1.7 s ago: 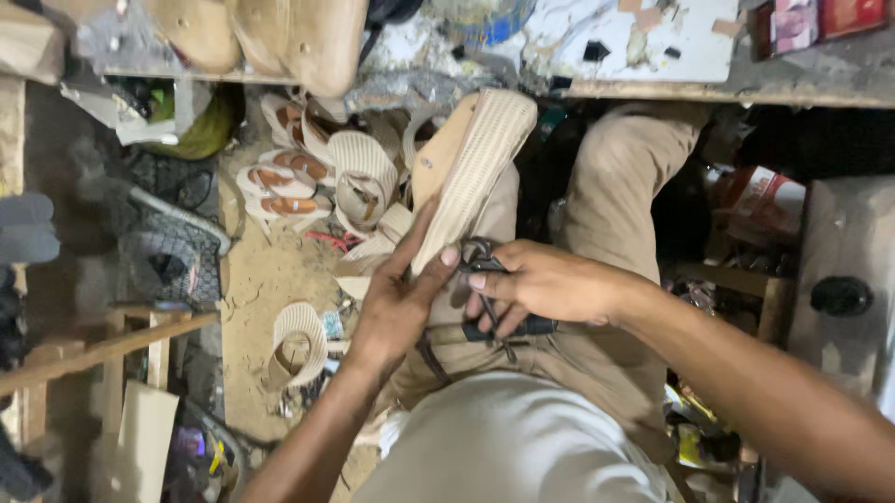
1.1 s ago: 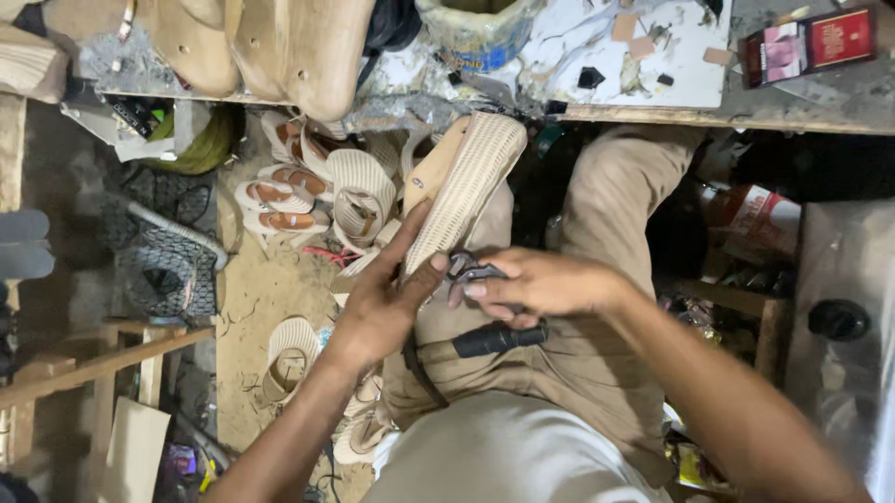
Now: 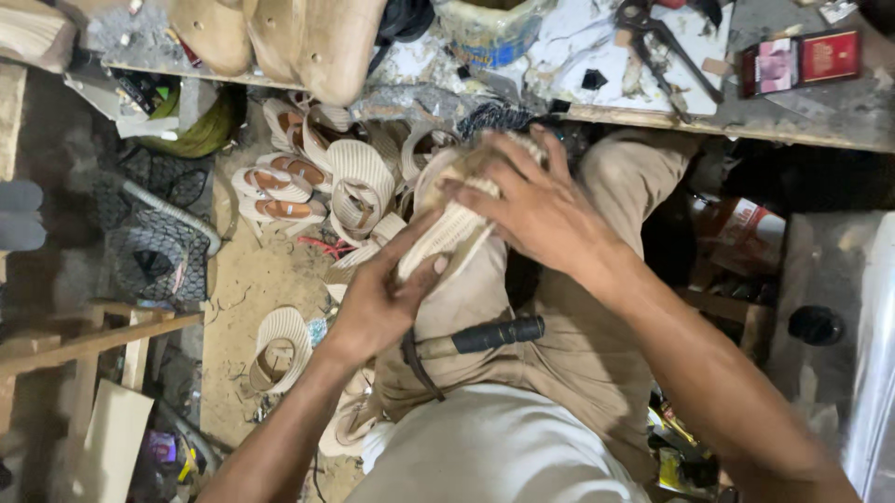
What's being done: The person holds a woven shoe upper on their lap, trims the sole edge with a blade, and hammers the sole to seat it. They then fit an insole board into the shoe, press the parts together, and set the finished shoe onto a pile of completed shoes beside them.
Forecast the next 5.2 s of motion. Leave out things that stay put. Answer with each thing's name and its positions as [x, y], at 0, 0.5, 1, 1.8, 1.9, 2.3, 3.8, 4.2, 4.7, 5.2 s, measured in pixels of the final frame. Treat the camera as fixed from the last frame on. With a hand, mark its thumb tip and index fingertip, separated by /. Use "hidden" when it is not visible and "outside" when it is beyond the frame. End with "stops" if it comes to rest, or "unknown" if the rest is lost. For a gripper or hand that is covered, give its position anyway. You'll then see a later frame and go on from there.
cream woven shoe on wooden last: [461, 217] [427, 187] [435, 170] [420, 188] [418, 188] [416, 189] [466, 199] [472, 198] [442, 200] [422, 194]
cobbler's hammer with black grip: [459, 342] [459, 342] [459, 342] [553, 236] [539, 234] [597, 230] [562, 261] [563, 255] [621, 275] [595, 284]
left hand: [443, 263]/[440, 211] [317, 89]/[372, 75] [371, 29]/[415, 70] [317, 117]/[356, 135] [321, 124]/[363, 137] [314, 126]/[349, 128] [432, 122]/[440, 126] [411, 121]/[445, 135] [421, 123]/[426, 135] [381, 121]/[377, 132]
right hand: [490, 226]/[444, 184] [447, 268]/[495, 184] [514, 205]/[501, 155] [563, 222]/[546, 197] [546, 214]/[528, 190] [532, 224]/[523, 203] [573, 254]/[549, 256] [563, 255]/[540, 254] [626, 267]/[571, 269] [549, 237]/[514, 245]

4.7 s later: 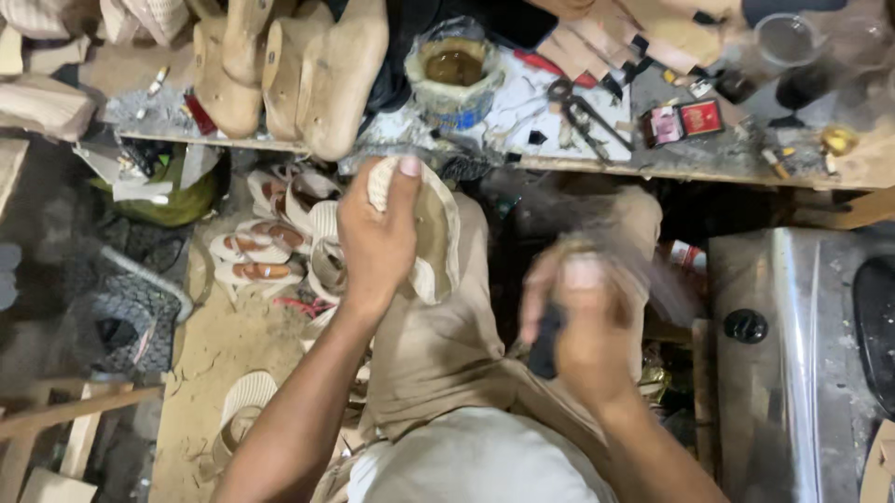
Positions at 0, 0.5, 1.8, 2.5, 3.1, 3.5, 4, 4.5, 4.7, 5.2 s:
cream woven shoe on wooden last: [424, 231] [406, 228] [393, 216] [448, 267] [471, 247] [467, 259] [422, 192] [475, 201] [476, 198] [410, 190]
black metal pincers: [582, 116] [582, 116] [582, 116] [582, 116] [582, 116] [582, 116] [572, 105] [527, 240] [528, 221] [569, 93]
cobbler's hammer with black grip: [573, 265] [554, 279] [461, 277] [458, 386] stops
left hand: [406, 166]/[408, 179] [372, 167]/[366, 178] [332, 136]/[349, 168] [394, 147]/[466, 187] [388, 146]/[453, 153] [385, 138]/[435, 147] [377, 75]/[416, 99] [516, 169]/[518, 149] [516, 160]/[520, 140] [364, 116]/[402, 115]
right hand: [578, 267]/[536, 281] [515, 253]/[487, 266] [456, 269]/[451, 295] [506, 324]/[499, 284] [515, 328]/[528, 283] [510, 287]/[477, 292] [572, 101]/[596, 84] [522, 243]/[507, 258] [523, 249]/[527, 244] [557, 102]/[591, 61]

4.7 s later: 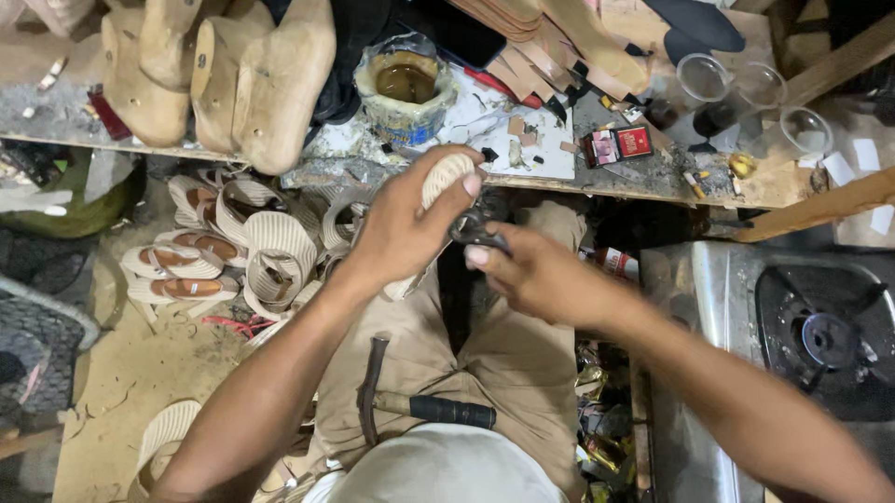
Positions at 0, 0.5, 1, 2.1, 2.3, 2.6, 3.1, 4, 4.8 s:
cream woven shoe on wooden last: [431, 217] [357, 209] [348, 203] [476, 266] [474, 251] [472, 254] [476, 261] [391, 303] [398, 316]
black metal pincers: [482, 240] [516, 113] [526, 138] stops
cobbler's hammer with black grip: [413, 405] [413, 405] [413, 405] [392, 401] [407, 403] [406, 383] [478, 294] hidden hidden
left hand: [470, 180]/[474, 159] [311, 129]/[351, 128] [283, 128]/[315, 127] [435, 271]/[429, 223] [443, 273]/[423, 219] [439, 282]/[422, 227] [439, 295]/[424, 239] [366, 299]/[381, 285] [383, 302]/[380, 283]
right hand: [476, 265]/[479, 259] [504, 119]/[535, 82] [398, 254]/[407, 209] [415, 414]/[406, 382] [431, 400]/[421, 370] [437, 409]/[425, 380] [494, 336]/[494, 340] [471, 324]/[467, 280] [478, 411]/[486, 328]

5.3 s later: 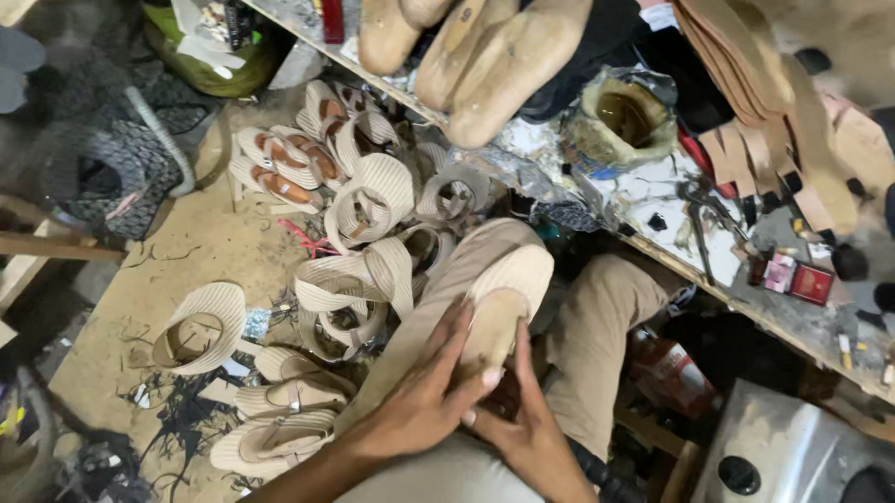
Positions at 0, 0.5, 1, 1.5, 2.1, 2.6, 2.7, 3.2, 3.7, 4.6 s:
cream woven shoe on wooden last: [496, 319] [494, 325] [487, 316] [484, 320] [517, 342] stops
pink strap with buckle: hidden hidden hidden hidden [752, 146] [759, 100] [746, 119] [646, 259] [596, 338] [495, 325]
left hand: [487, 382]/[461, 308] [506, 324]/[477, 254] [493, 376]/[466, 283] [482, 354]/[470, 286] [732, 177]/[736, 137] [773, 127]/[769, 130] [766, 144]/[764, 147] [658, 267]/[659, 265] [531, 352]/[542, 320] [487, 328]/[492, 294]
right hand: [468, 409]/[519, 323] [464, 409]/[512, 330] [557, 335]/[558, 288] [696, 169]/[710, 149] [728, 146]/[728, 141] [745, 156]/[743, 142] [712, 172]/[727, 150] [684, 240]/[674, 211] [635, 349]/[630, 336] [553, 381]/[552, 377]

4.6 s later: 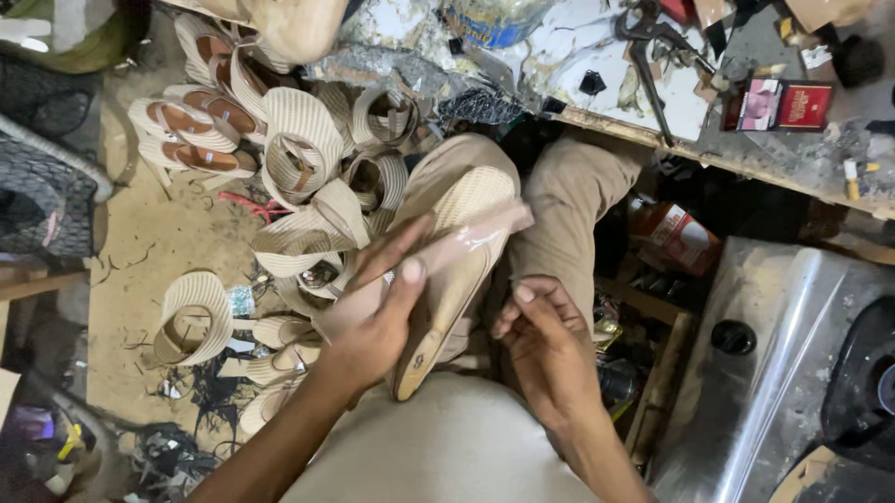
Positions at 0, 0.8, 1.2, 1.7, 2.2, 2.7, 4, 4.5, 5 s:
cream woven shoe on wooden last: [450, 279] [450, 279] [450, 279] [451, 278] [423, 273] [399, 273] [386, 300] [514, 212] [523, 237]
pink strap with buckle: [431, 261] [418, 281] [419, 291] [424, 289] [399, 311] [382, 302] [353, 375] [457, 250] [502, 224]
left hand: [417, 270]/[424, 226] [400, 268]/[434, 268] [399, 278]/[410, 253] [403, 279]/[408, 260] [367, 287]/[403, 276] [387, 298]/[412, 303] [417, 324]/[418, 272] [427, 231]/[430, 232] [500, 237]/[494, 168]
right hand: [519, 297]/[519, 291] [494, 311]/[491, 319] [486, 315]/[486, 325] [481, 310]/[478, 319] [450, 333]/[459, 328] [451, 321]/[443, 305] [420, 353]/[422, 266] [561, 273]/[578, 233] [501, 262]/[522, 205]

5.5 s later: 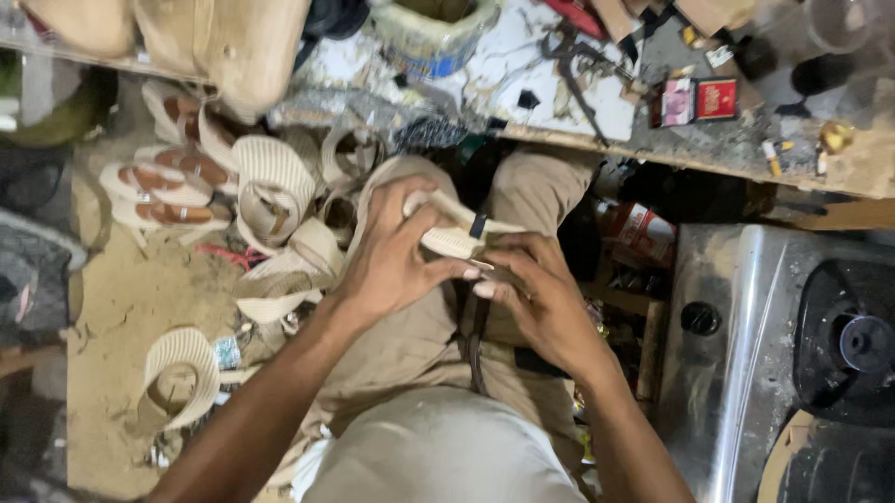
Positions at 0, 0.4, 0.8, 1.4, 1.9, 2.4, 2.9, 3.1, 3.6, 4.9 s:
cream woven shoe on wooden last: [475, 238] [474, 247] [472, 254] [485, 261] [488, 243] [482, 244] [482, 248] [488, 248] [468, 199] [490, 247]
cobbler's hammer with black grip: [510, 356] [510, 356] [510, 356] [633, 358] [745, 360] [538, 310] [636, 274] [482, 297] [548, 354] [427, 368]
pink strap with buckle: [477, 245] [477, 255] [479, 258] [468, 264] [462, 243] [464, 244] [458, 247] [455, 240] hidden hidden
left hand: [465, 270]/[449, 222] [467, 286]/[448, 248] [465, 296]/[445, 261] [457, 259]/[446, 222] [441, 211]/[423, 188] [424, 202]/[415, 192] [415, 211]/[412, 191] [428, 202]/[432, 181] [487, 246]/[494, 163] [460, 281]/[491, 208]
right hand: [483, 289]/[485, 258] [478, 270]/[484, 260] [477, 279]/[493, 249] [475, 298]/[491, 257] [679, 389]/[681, 343] [521, 291]/[536, 257] [562, 292]/[553, 283] [479, 314]/[481, 306] [535, 352]/[551, 322] [561, 286]/[572, 247]

